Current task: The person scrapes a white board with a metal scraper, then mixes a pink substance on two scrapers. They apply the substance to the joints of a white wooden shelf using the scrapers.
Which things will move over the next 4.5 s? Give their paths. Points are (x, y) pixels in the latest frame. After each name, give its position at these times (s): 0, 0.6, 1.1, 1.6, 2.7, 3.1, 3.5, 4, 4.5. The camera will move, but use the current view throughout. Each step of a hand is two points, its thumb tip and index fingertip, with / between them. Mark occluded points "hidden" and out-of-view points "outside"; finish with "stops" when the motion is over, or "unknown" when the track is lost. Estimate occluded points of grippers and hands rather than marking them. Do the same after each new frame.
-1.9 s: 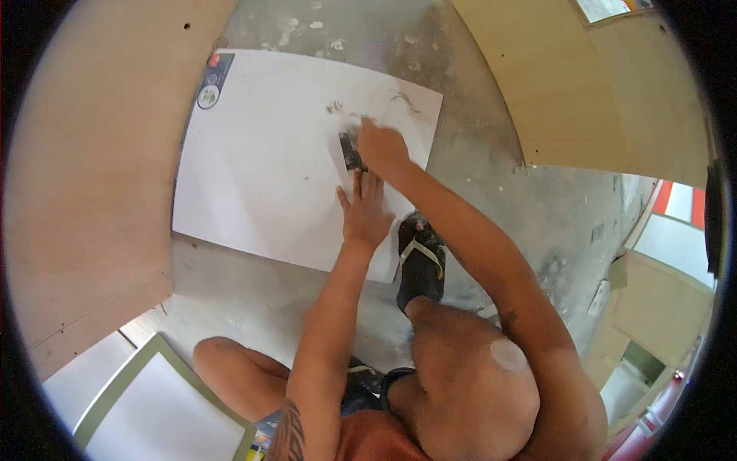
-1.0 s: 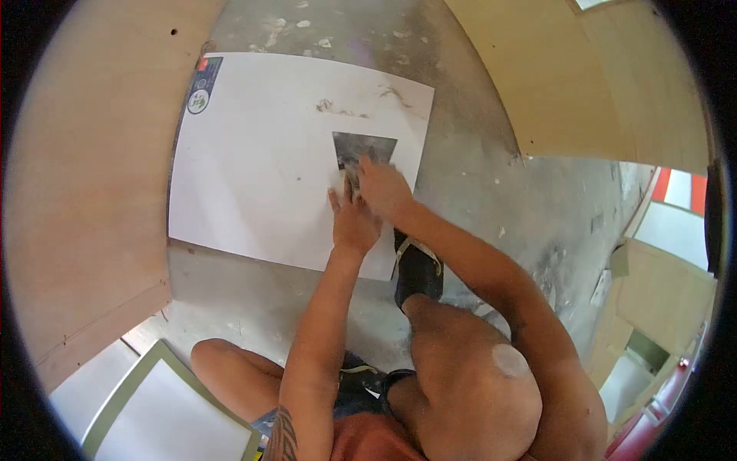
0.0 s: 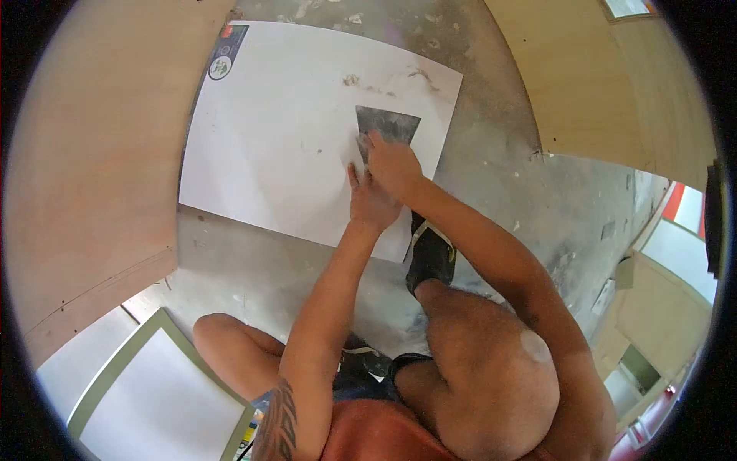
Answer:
wide metal scraper: (387, 127) (386, 130) (389, 132) (385, 131) (407, 166) (440, 145) (426, 162) (397, 136) (375, 130)
narrower metal scraper: (367, 148) (395, 135) (409, 161) (409, 127) (332, 192) (385, 165) (390, 146) (377, 147) (375, 152)
left hand: (404, 198)/(393, 163) (411, 199)/(391, 158) (405, 201)/(391, 160) (410, 198)/(396, 158) (316, 194)/(320, 189) (364, 180)/(365, 174) (395, 203)/(384, 168) (386, 196)/(382, 168) (388, 196)/(384, 168)
right hand: (375, 156)/(379, 147) (397, 145)/(401, 128) (400, 169)/(408, 154) (399, 139)/(401, 128) (403, 189)/(395, 159) (448, 160)/(447, 149) (408, 177)/(403, 159) (383, 151)/(387, 139) (377, 139)/(382, 130)

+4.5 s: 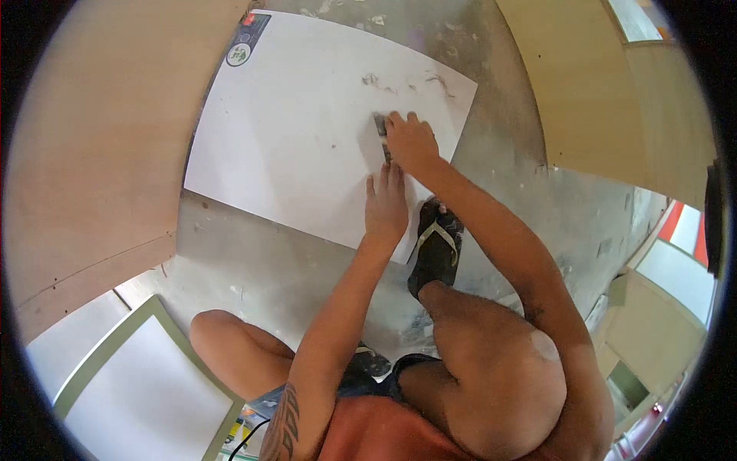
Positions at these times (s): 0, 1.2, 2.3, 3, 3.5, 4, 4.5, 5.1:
wide metal scraper: (391, 130) hidden (431, 144) (473, 167) (439, 191) (433, 166) (410, 152) (408, 151)
narrower metal scraper: (388, 152) (398, 141) (401, 146) (427, 141) (423, 168) (416, 162) (405, 170) (403, 172)
left hand: (399, 196)/(396, 169) (400, 202)/(396, 172) (405, 202)/(401, 167) (422, 160)/(419, 142) (407, 213)/(394, 210) (418, 215)/(419, 185) (416, 221)/(419, 196) (417, 224)/(420, 192)
right hand: (393, 140)/(398, 131) (405, 161)/(405, 148) (433, 148)/(433, 138) (481, 190)/(481, 166) (441, 202)/(442, 182) (421, 178)/(425, 165) (415, 167)/(419, 160) (410, 163)/(414, 153)

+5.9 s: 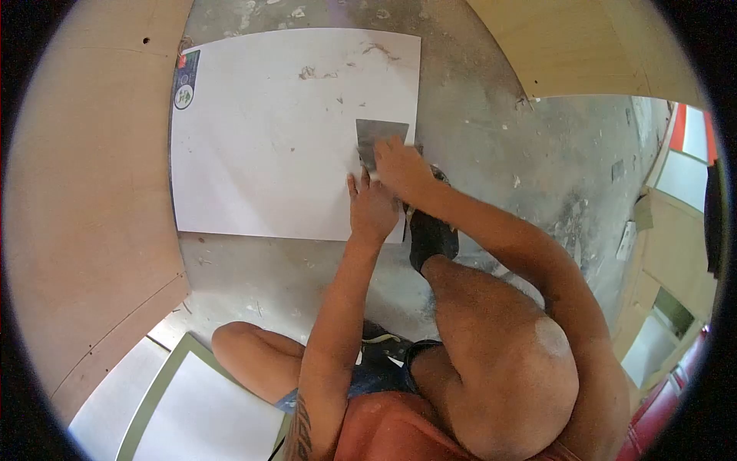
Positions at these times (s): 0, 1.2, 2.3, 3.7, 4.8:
wide metal scraper: (403, 153) (387, 128) (390, 124) (392, 160) (335, 155)
left hand: (394, 198)/(386, 165) (396, 189)/(393, 160) (394, 188)/(388, 157) (396, 192)/(387, 163) (338, 189)/(348, 170)
right hand: (383, 163)/(384, 148) (398, 140)/(399, 126) (398, 133)/(404, 123) (396, 154)/(400, 146) (356, 170)/(348, 146)

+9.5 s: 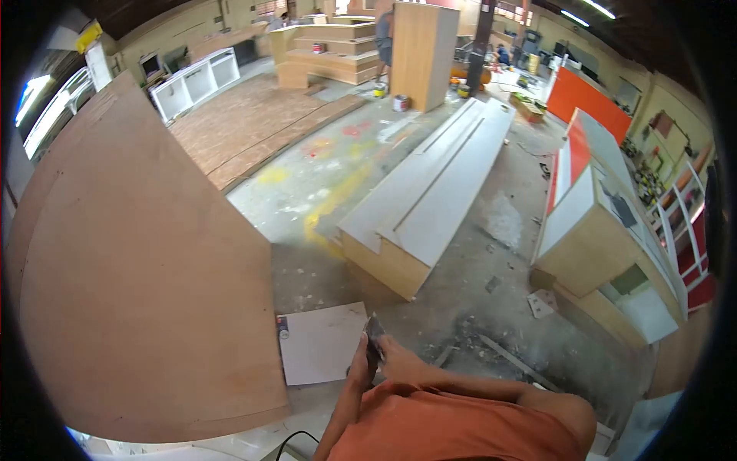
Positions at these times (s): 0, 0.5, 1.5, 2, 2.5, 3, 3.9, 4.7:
wide metal scraper: (372, 334) (309, 283) (270, 161) (247, 124) (225, 105) (230, 93) (245, 79) (240, 63)
narrower metal scraper: (378, 347) (316, 296) (279, 162) (258, 128) (238, 107) (237, 92) (251, 73) (248, 58)
left hand: (362, 335)/(382, 335) (298, 281)/(318, 276) (272, 156)/(283, 159) (239, 122)/(244, 123) (223, 102)/(226, 104) (226, 93)/(230, 92) (244, 77)/(247, 76) (237, 63)/(239, 64)
right hand: (378, 363)/(372, 344) (320, 299)/(314, 285) (279, 161)/(279, 159) (258, 124)/(256, 129) (240, 104)/(239, 109) (237, 91)/(238, 94) (250, 71)/(251, 77) (247, 58)/(248, 60)

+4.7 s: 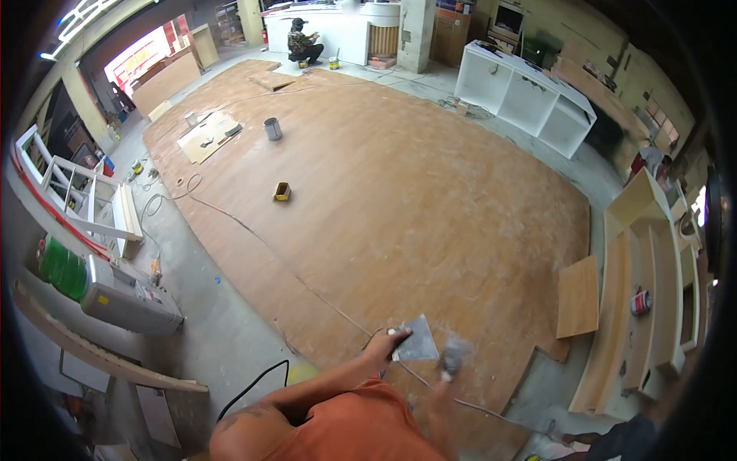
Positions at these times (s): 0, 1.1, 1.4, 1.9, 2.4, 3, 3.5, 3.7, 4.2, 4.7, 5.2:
wide metal scraper: (416, 340) (551, 225) (564, 210) (556, 212) (612, 202) (627, 214) (630, 232) (638, 241) (639, 244) (640, 248) (650, 266)
narrower metal scraper: (454, 356) (608, 291) (622, 281) (591, 295) (643, 243) (645, 246) (660, 268) (652, 293) (651, 294) (650, 296) (662, 289)
left hand: (413, 327)/(413, 332) (485, 268)/(476, 265) (565, 205)/(567, 210) (559, 213)/(555, 211) (613, 201)/(611, 202) (629, 214)/(627, 215) (633, 231)/(629, 229) (638, 239)/(634, 240) (640, 248)/(637, 249) (641, 250)/(637, 251) (652, 266)/(649, 267)
right hand: (441, 361)/(442, 361) (539, 326)/(534, 331) (626, 284)/(624, 284) (591, 289)/(589, 294) (644, 244)/(642, 245) (645, 244)/(644, 248) (662, 269)/(660, 271) (651, 289)/(649, 293) (634, 301)/(633, 306) (650, 294)/(648, 296) (663, 288)/(662, 291)

